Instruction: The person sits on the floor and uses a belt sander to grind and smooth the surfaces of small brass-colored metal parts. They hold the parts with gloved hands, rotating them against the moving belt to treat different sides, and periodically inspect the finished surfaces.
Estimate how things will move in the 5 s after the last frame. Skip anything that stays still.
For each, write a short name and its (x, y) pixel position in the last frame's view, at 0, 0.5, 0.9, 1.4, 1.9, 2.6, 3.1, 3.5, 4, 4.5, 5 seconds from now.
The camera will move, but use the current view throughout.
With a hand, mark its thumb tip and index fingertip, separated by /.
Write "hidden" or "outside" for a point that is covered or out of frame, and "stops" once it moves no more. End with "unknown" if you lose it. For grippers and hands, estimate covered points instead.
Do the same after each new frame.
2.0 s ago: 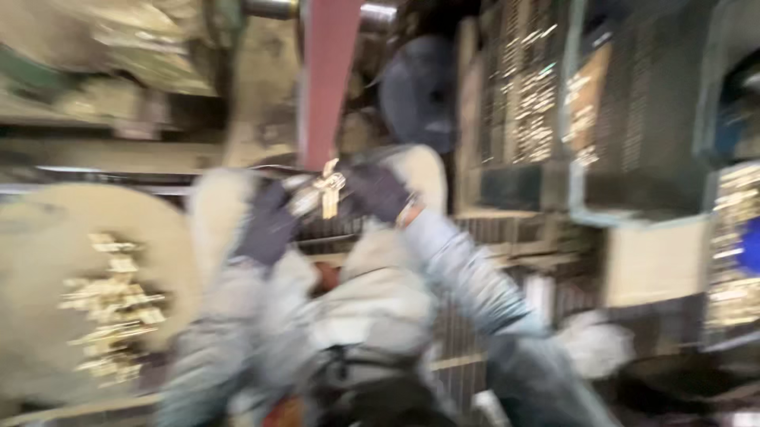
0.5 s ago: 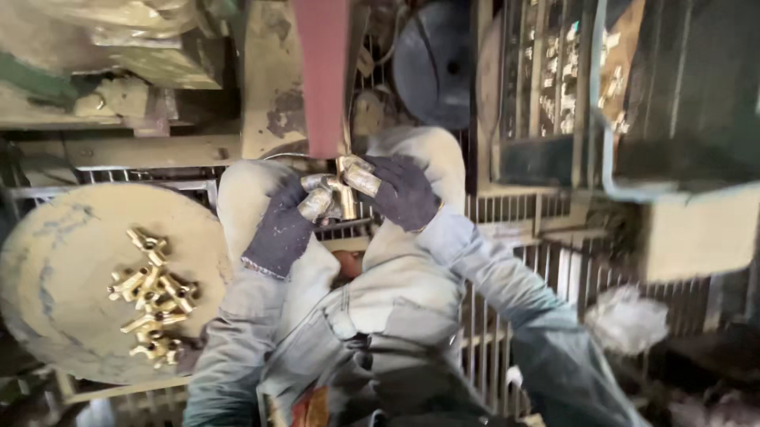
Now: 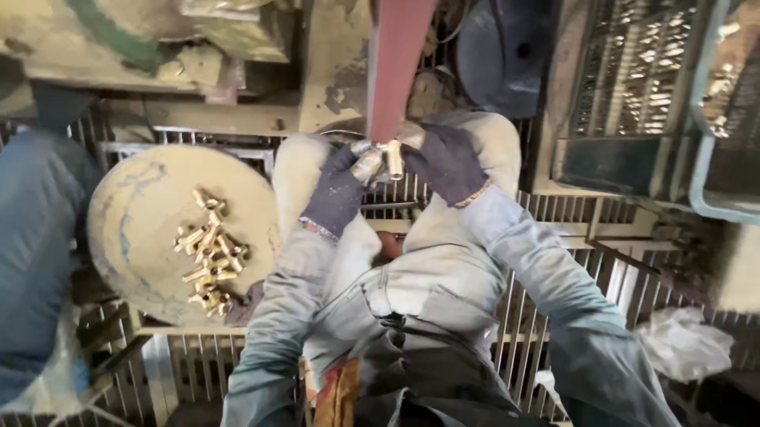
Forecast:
brass cross-shaped fitting: (391, 155) (350, 159) (379, 155) (410, 175) (378, 230) (414, 221) (403, 218) (378, 183) (394, 157) (400, 135) (382, 142)
left hand: (357, 160)/(362, 149) (350, 156)/(354, 144) (363, 156)/(370, 141) (368, 189)/(378, 167) (346, 227)/(353, 204) (372, 214)/(388, 201) (358, 214)/(363, 184) (368, 180)/(375, 159) (369, 160)/(374, 148) stops
right hand: (388, 160)/(386, 134) (366, 157)/(377, 130) (395, 144)/(403, 140) (414, 176)/(396, 161) (390, 235)/(389, 204) (432, 225)/(428, 204) (412, 229)/(408, 210) (424, 197)/(409, 183) (411, 173)/(411, 153) (399, 152)/(412, 129) (401, 139)/(408, 129)

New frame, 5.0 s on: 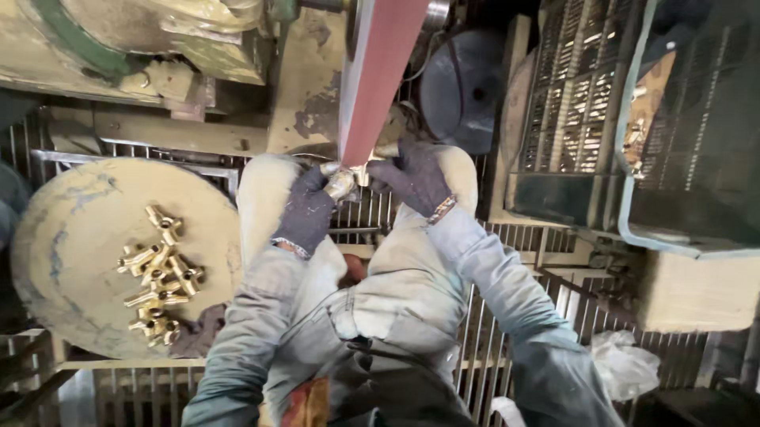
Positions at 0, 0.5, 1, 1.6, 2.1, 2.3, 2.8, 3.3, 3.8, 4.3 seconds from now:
brass cross-shaped fitting: (361, 172) (391, 172) (372, 192) (374, 187) (375, 176) (374, 170) (371, 179) (368, 189) (377, 203) (374, 220)
left hand: (350, 183)/(354, 173) (358, 176)/(362, 167) (353, 211)/(362, 195) (353, 203)/(360, 188) (355, 186)/(359, 174) (354, 183)/(357, 171) (353, 181)/(355, 172) (353, 193)/(359, 183) (347, 217)/(354, 195) (341, 215)/(349, 204)
right hand: (379, 170)/(386, 161) (395, 162)/(393, 152) (382, 202)/(390, 195) (386, 199)/(387, 179) (378, 180)/(385, 162) (382, 179)/(380, 163) (387, 174)/(381, 176) (388, 186)/(381, 176) (383, 212)/(371, 196) (381, 245)/(370, 193)

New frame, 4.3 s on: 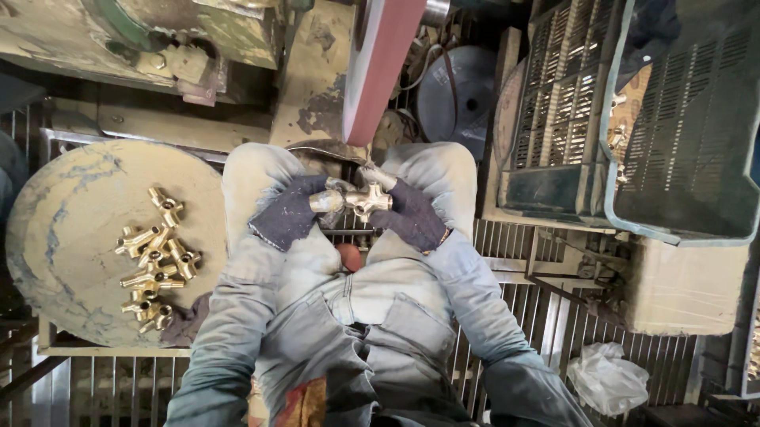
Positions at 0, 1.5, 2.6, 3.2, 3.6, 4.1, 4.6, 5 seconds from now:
brass cross-shaped fitting: (369, 200) (360, 164) (369, 199) (382, 206) (387, 198) (369, 182) (377, 159) (364, 159)
left hand: (337, 195)/(345, 187) (352, 163)/(354, 163) (351, 206)/(358, 192) (363, 200)/(364, 180) (342, 199)/(345, 188) (354, 183)/(355, 172) (351, 166)/(352, 164) (337, 168)/(340, 167)
right hand: (375, 222)/(366, 173) (367, 170)/(387, 152) (389, 205)/(386, 176) (380, 220)/(380, 181) (370, 211)/(388, 182) (382, 192)/(394, 168) (369, 171)/(377, 158) (355, 171)/(361, 157)

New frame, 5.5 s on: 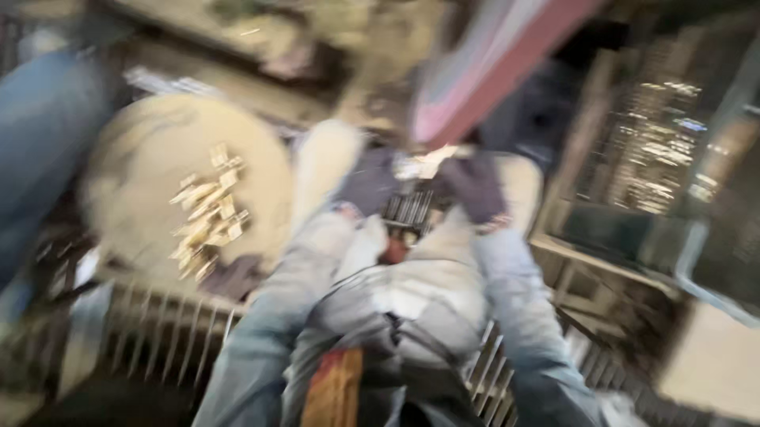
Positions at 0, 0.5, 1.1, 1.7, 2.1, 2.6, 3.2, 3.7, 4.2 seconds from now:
brass cross-shaped fitting: (430, 161) (662, 210) hidden hidden hidden hidden hidden hidden hidden
brass cross-shaped fitting: (226, 164) (226, 164) (226, 164) (243, 163) (355, 178) (399, 241) (424, 204) (415, 222) (426, 220)
left hand: (390, 172)/(386, 162) (387, 210)/(389, 193) (219, 172)/(213, 172) (244, 168)/(234, 161) (327, 181)/(334, 168) (378, 203)/(381, 184) (381, 220)/(380, 200) (399, 221)/(401, 221) (384, 208)/(384, 193)
right hand: (437, 169)/(432, 166) (626, 206)/(637, 200) (712, 226)/(714, 228) (729, 236)/(738, 238) (616, 259)/(624, 248) (426, 244)/(420, 221) (416, 222)/(425, 205) (434, 232)/(437, 211) (424, 234)/(430, 212)

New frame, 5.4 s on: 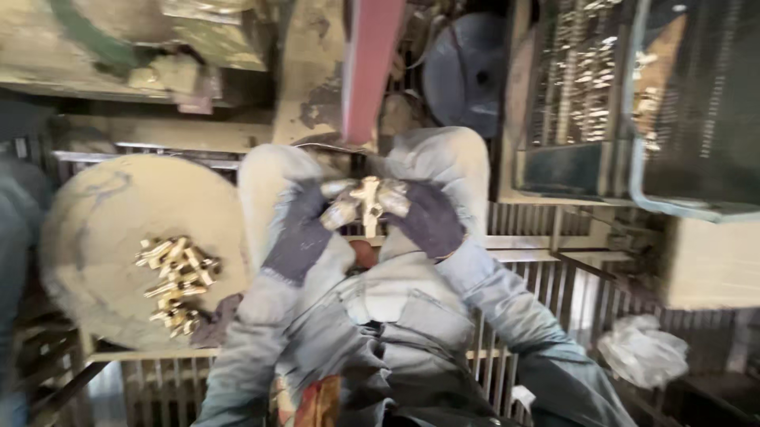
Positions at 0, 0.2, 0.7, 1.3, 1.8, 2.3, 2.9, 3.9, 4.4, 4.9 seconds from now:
brass cross-shaped fitting: (369, 200) (368, 185) (362, 160) (366, 147) (367, 136) (354, 147) (359, 158) (360, 211) (369, 186) (359, 148)
left hand: (348, 207)/(354, 186) (348, 190)/(355, 175) (344, 159)/(350, 150) (342, 156)/(343, 145) (340, 154)/(341, 144) (340, 154)/(345, 150) (340, 170)/(343, 160) (338, 236)/(340, 213) (335, 210)/(345, 189) (340, 158)/(348, 151)
right hand: (387, 214)/(385, 198) (387, 201)/(387, 182) (381, 173)/(381, 153) (373, 155)/(372, 138) (371, 140)/(378, 139) (371, 135)/(382, 144) (376, 146)/(378, 164) (376, 233)/(384, 197) (370, 198)/(368, 172) (371, 152)/(371, 125)

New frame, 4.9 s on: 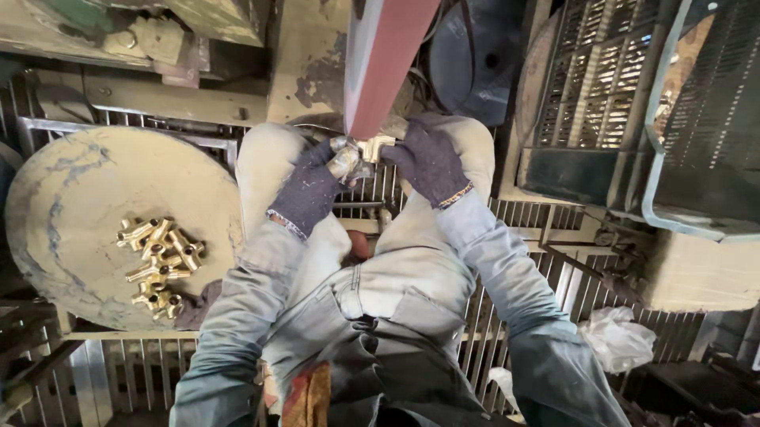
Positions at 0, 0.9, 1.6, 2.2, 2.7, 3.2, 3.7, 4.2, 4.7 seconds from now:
brass cross-shaped fitting: (372, 147) (377, 150) (391, 210) (371, 224) (373, 241) (376, 228) (371, 230) (383, 222) (377, 172)
left hand: (351, 156)/(360, 148) (357, 151)/(360, 138) (338, 212)/(343, 187) (337, 242)/(337, 219) (333, 229)/(345, 211) (329, 243)/(340, 218) (348, 251)/(354, 222) (350, 236)/(353, 209) (355, 184)/(367, 169)
right hand: (385, 152)/(387, 124) (395, 137)/(392, 145) (407, 210)/(385, 205) (379, 244)/(365, 215) (377, 269)/(375, 212) (378, 248)/(384, 206) (371, 253)/(381, 214) (390, 245)/(391, 227) (388, 191)/(387, 174)

